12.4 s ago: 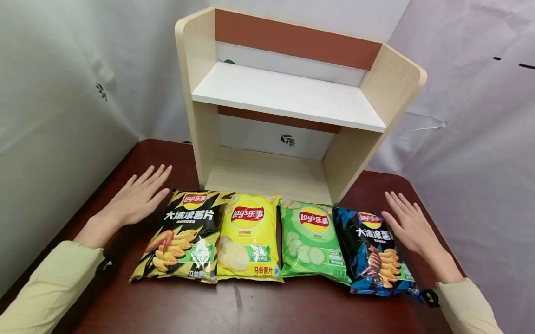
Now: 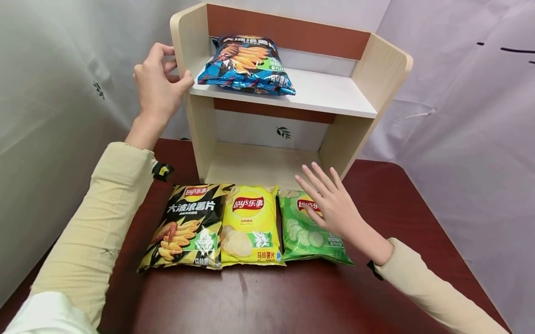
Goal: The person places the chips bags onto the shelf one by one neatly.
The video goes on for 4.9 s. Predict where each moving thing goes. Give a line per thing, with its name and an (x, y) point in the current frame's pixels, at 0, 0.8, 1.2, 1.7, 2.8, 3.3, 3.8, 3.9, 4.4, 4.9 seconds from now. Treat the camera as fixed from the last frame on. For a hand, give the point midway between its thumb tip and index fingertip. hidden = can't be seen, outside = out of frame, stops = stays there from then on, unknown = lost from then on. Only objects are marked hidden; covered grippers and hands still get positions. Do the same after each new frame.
green Lay's chips bag: (311, 228) (311, 228) (311, 228) (310, 226) (311, 225) (311, 222) (316, 219) (318, 217) (322, 209) (331, 198)
right hand: (297, 192) (303, 235) (300, 246) (302, 250) (313, 236) (322, 231) (331, 231) (333, 230) (338, 226) (346, 216)

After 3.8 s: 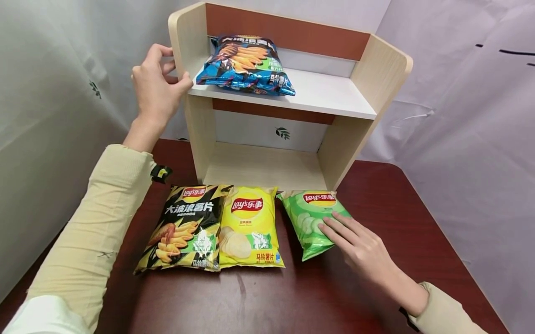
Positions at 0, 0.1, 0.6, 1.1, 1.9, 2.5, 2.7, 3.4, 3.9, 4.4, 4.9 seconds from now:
green Lay's chips bag: (316, 221) (318, 219) (323, 211) (332, 200) (347, 146) (349, 108) (346, 102) (338, 90) (334, 88) (332, 85) (334, 82)
right hand: (331, 233) (333, 232) (338, 228) (348, 218) (365, 177) (363, 134) (359, 126) (352, 99) (341, 95) (332, 95) (332, 92)

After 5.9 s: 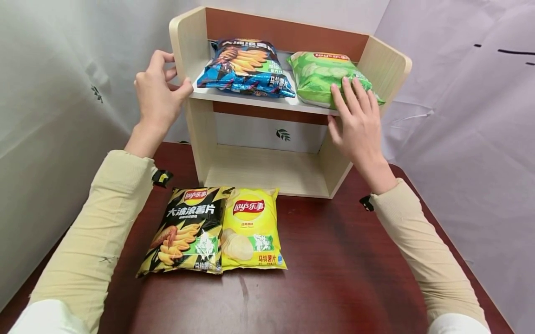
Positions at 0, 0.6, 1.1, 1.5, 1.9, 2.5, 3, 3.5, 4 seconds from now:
yellow Lay's chips bag: (251, 229) (251, 229) (251, 229) (251, 229) (251, 229) (249, 229) (251, 229) (256, 226) (262, 223)
right hand: (330, 97) (327, 104) (302, 142) (272, 193) (248, 236) (244, 261) (253, 256) (260, 243) (271, 233)

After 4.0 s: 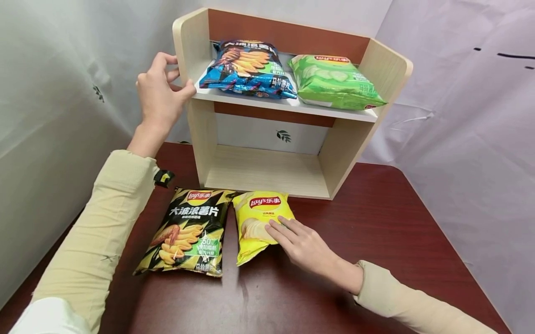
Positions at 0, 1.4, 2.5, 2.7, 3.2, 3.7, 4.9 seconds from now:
yellow Lay's chips bag: (263, 224) (298, 188) (301, 182) (301, 183) (302, 178) (303, 173) (304, 172)
right hand: (271, 233) (306, 195) (304, 198) (300, 201) (301, 197) (298, 197) (282, 192)

